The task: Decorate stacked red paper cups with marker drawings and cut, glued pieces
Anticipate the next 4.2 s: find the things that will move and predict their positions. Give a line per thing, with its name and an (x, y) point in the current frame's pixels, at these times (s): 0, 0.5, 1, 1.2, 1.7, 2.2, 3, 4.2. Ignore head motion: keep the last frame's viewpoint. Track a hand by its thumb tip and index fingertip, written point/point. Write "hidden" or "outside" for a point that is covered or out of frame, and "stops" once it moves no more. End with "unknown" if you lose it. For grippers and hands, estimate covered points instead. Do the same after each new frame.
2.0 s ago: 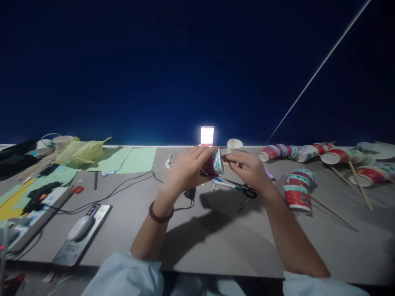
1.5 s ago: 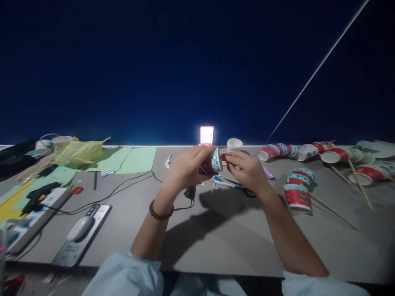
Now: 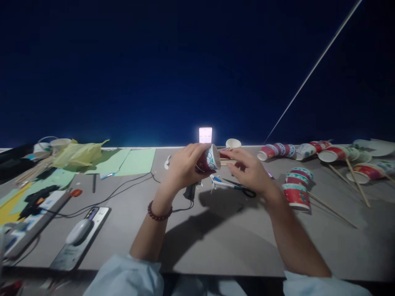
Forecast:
chain of red and blue patterned paper cups: (209, 160) (218, 166) (221, 168) (221, 168) (222, 168) (222, 168) (218, 166) (214, 162)
left hand: (214, 170)/(212, 147) (219, 174)/(224, 152) (221, 175)/(229, 156) (220, 175)/(228, 155) (222, 176)/(229, 156) (222, 176)/(229, 155) (219, 174)/(223, 154) (206, 175)/(210, 147)
right hand: (230, 164)/(221, 153) (227, 159)/(236, 141) (229, 158)/(236, 142) (229, 157)/(235, 142) (229, 158)/(235, 143) (229, 158)/(235, 144) (224, 161)/(228, 144) (226, 159)/(233, 146)

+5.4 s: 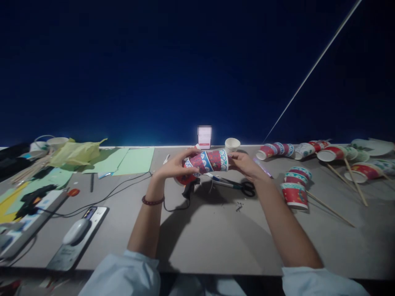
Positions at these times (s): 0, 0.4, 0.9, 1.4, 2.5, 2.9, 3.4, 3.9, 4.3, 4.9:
chain of red and blue patterned paper cups: (207, 162) (208, 163) (215, 160) (228, 159) (229, 164) stops
red paper cup with gold print: (197, 148) (197, 148) (197, 148) (197, 148) (193, 154) (190, 142) hidden (220, 204) (220, 198) (219, 206)
left hand: (197, 170)/(202, 153) (201, 173)/(205, 155) (198, 163)/(197, 145) (178, 160)/(178, 158) (192, 156)/(193, 155) (192, 148)/(192, 146) (199, 173)/(197, 166) (200, 190)/(200, 182) (195, 189)/(194, 181) (191, 187)/(190, 179)
right hand: (224, 159)/(223, 159) (222, 162)/(220, 160) (230, 158)/(228, 158) (243, 163)/(240, 160) (249, 169)/(243, 169) (257, 163)/(254, 164) (249, 189)/(245, 188) (248, 190)/(245, 188) (249, 189)/(247, 185) (233, 194)/(237, 190)

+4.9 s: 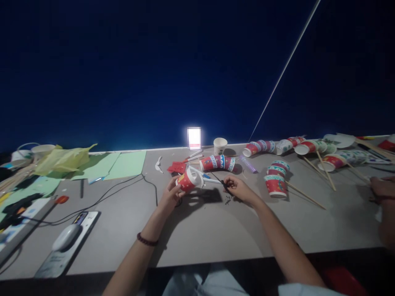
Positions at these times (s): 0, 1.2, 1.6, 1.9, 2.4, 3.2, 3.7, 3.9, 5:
red paper cup with gold print: (188, 180) (195, 187) (194, 186) (194, 186) (194, 185) (191, 186) (187, 187) (186, 189) (188, 192)
black-handled scissors: (223, 183) (217, 195) (216, 195) (216, 195) (215, 195) (216, 195) (216, 197) (216, 199) (216, 204)
left hand: (181, 184)/(181, 177) (191, 190)/(188, 176) (193, 191)/(189, 179) (192, 191)/(189, 179) (191, 190)/(188, 177) (186, 185)/(183, 177) (180, 182)/(181, 177) (180, 182)/(182, 178) (185, 184)/(187, 177)
right hand: (221, 189)/(225, 185) (217, 206)/(221, 198) (216, 205)/(220, 198) (216, 204)/(220, 198) (216, 205)/(221, 199) (217, 205)/(221, 199) (220, 209)/(222, 200) (221, 212)/(222, 202) (222, 216)/(222, 206)

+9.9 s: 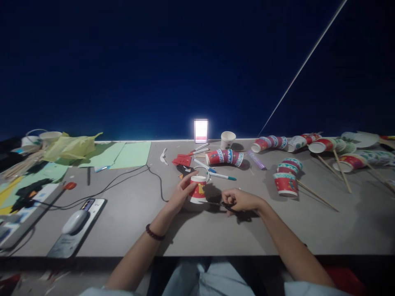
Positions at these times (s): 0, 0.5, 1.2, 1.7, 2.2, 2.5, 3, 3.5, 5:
red paper cup with gold print: (199, 190) (199, 190) (200, 191) (200, 192) (200, 192) (201, 192) (201, 194) (202, 194) (209, 188)
black-handled scissors: (219, 204) (219, 204) (219, 206) (219, 207) (219, 207) (219, 207) (219, 207) (220, 206) (232, 176)
left hand: (196, 183)/(196, 171) (196, 183)/(197, 173) (199, 184)/(199, 172) (200, 185)/(202, 175) (201, 185)/(202, 174) (202, 185)/(204, 175) (204, 185)/(205, 177) (204, 186)/(207, 179) (206, 192)/(202, 179)
right hand: (227, 217)/(230, 204) (227, 218)/(230, 204) (226, 219)/(230, 204) (225, 219)/(229, 205) (225, 219)/(230, 205) (224, 219)/(230, 205) (224, 220)/(230, 207) (223, 216)/(230, 205) (222, 186)/(223, 182)

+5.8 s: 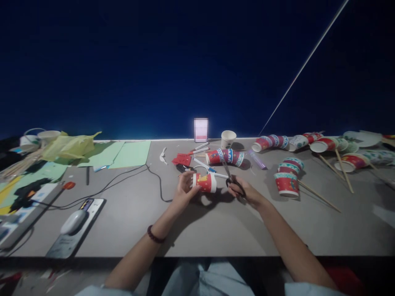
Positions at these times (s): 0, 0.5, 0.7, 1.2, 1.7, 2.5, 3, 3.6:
red paper cup with gold print: (204, 183) (198, 177) (201, 180) (203, 181) (203, 182) (203, 182) (203, 182) (199, 179)
black-handled scissors: (230, 179) (226, 189) (224, 190) (225, 192) stops
left hand: (200, 186)/(195, 174) (194, 182)/(186, 171) (197, 184)/(190, 173) (199, 186)/(192, 174) (199, 186)/(192, 174) (199, 186)/(192, 175) (199, 187)/(192, 175) (195, 183)/(189, 170)
right hand: (227, 185)/(231, 185) (224, 198)/(231, 194) (224, 200)/(230, 195) (224, 200)/(231, 195) stops

